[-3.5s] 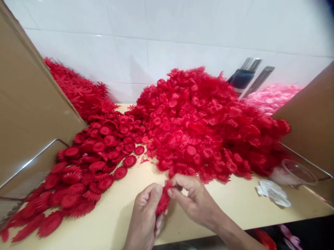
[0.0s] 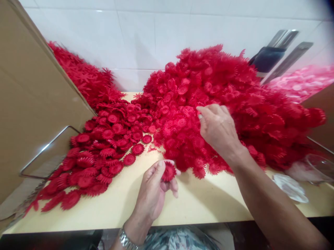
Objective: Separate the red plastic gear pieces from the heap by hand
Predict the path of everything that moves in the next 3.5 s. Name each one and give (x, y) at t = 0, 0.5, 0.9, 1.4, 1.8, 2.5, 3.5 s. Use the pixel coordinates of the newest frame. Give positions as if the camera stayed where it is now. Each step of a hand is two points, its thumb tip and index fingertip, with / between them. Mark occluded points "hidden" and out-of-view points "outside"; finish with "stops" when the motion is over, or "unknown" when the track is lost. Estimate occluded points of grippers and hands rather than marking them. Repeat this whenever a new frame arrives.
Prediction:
stack of red gear-shaped pieces: (168, 172) (167, 177) (165, 174) (164, 179) (162, 177) (167, 178) (164, 176)
left hand: (166, 162)/(172, 166) (167, 162)/(167, 174) (172, 168)/(172, 169) (164, 166)/(167, 179) (171, 170)/(169, 180) (165, 170)/(172, 168) (164, 171)/(169, 168)
right hand: (203, 118)/(197, 112) (170, 169)/(173, 174) (189, 134)/(185, 128) (181, 148)/(177, 153) (175, 158)/(174, 156) (204, 116)/(196, 106) (186, 129)/(182, 121)

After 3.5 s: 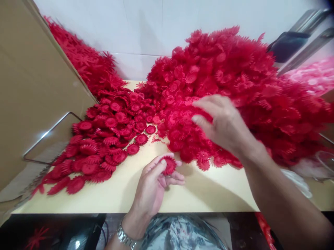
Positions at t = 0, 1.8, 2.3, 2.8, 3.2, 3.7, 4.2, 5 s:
stack of red gear-shaped pieces: (168, 165) (166, 157) (172, 152) (174, 157) (176, 162) (176, 157) (170, 161) (175, 168)
left hand: (168, 160)/(174, 157) (172, 157)/(171, 151) unknown
right hand: (193, 118)/(189, 109) (195, 125)/(187, 114) (179, 148)/(171, 150) (187, 139)/(181, 128) (174, 159)/(176, 159) (182, 151)/(171, 151) (210, 123)/(204, 113) (207, 137)/(196, 135)

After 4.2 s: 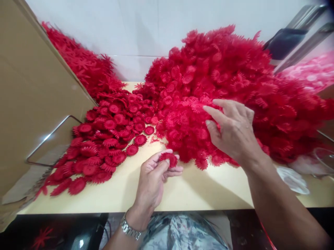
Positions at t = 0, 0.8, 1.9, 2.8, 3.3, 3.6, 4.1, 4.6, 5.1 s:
stack of red gear-shaped pieces: (168, 161) (173, 168) (169, 168) (173, 182) (168, 176) (167, 179) (168, 178) (166, 177) (173, 177)
single red gear-shaped piece: hidden hidden hidden hidden hidden hidden (198, 137) (202, 131) (202, 131)
left hand: (173, 159)/(173, 155) (175, 165)/(177, 168) (173, 168)/(174, 166) (175, 167)/(175, 179) (173, 169)/(168, 178) (172, 164)/(167, 181) (173, 169)/(172, 179) (173, 167)/(168, 179) (174, 169)/(173, 181)
right hand: (206, 123)/(201, 114) (204, 137)/(193, 135) (208, 140)/(195, 132) (176, 172)/(178, 178) (211, 134)/(203, 129) (172, 176)/(176, 177) (197, 150)/(197, 156) (189, 157)/(187, 152) (186, 159)/(186, 165)

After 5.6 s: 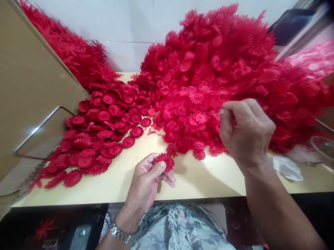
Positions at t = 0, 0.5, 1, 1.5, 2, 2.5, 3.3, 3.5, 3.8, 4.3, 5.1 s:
stack of red gear-shaped pieces: (165, 163) (163, 167) (170, 172) (170, 164) (169, 170) (175, 170) (167, 164) (168, 168) (175, 167) (168, 162) (179, 159)
single red gear-shaped piece: hidden hidden hidden hidden hidden (178, 151) (196, 117) stops
left hand: (168, 160)/(167, 164) (171, 158)/(164, 173) (169, 160)/(170, 174) (173, 162)/(171, 166) (169, 159)/(169, 174) (177, 168)/(174, 174) (173, 156)/(167, 167) (174, 155)/(168, 172) (172, 160)/(174, 173) (169, 160)/(171, 165) (176, 160)/(177, 163)
right hand: (222, 114)/(214, 116) (168, 167)/(172, 166) (170, 166)/(174, 170) (172, 164)/(175, 164) (172, 167)/(176, 171) (186, 148)/(187, 157) (198, 131)/(193, 126) (173, 163)/(175, 165) (177, 160)/(180, 167) (197, 146)/(195, 149) (178, 161)/(178, 149)

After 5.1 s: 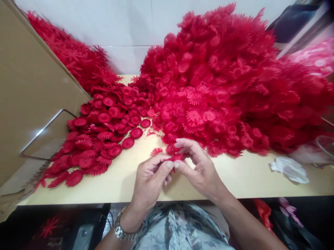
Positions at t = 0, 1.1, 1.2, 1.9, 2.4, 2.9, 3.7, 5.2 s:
stack of red gear-shaped pieces: (176, 160) (180, 169) (181, 167) (185, 165) (179, 174) (173, 172) (165, 162) (162, 159)
left hand: (173, 161)/(175, 164) (174, 162)/(172, 165) (176, 163)/(172, 165) (160, 156)/(161, 153) (181, 168)/(181, 173) (186, 176)/(182, 174) (165, 158)/(163, 164) (166, 159)/(160, 162)
right hand: (175, 162)/(175, 150) (176, 169)/(178, 171) (178, 167)/(179, 173) (181, 162)/(183, 167) (179, 166)/(185, 177) (178, 166)/(189, 176) (188, 165)/(188, 171) (190, 158)/(191, 171)

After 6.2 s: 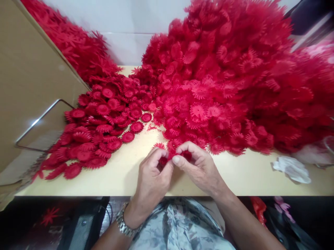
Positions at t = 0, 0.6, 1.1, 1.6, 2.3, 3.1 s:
stack of red gear-shaped pieces: (167, 158) (159, 153) (163, 147) (164, 143) (161, 141) hidden
single red gear-shaped piece: (175, 154) (173, 152) (179, 146) hidden hidden hidden
left hand: (173, 159)/(171, 163) (160, 153)/(165, 162) (165, 151)/(166, 151) (169, 143)/(173, 135) (171, 142)/(172, 136) (174, 87)/(177, 70)
right hand: (174, 158)/(176, 158) (180, 149)/(179, 154) (186, 142)/(179, 140) (197, 104)/(198, 97) (183, 134)/(192, 150) (221, 72)/(223, 63)

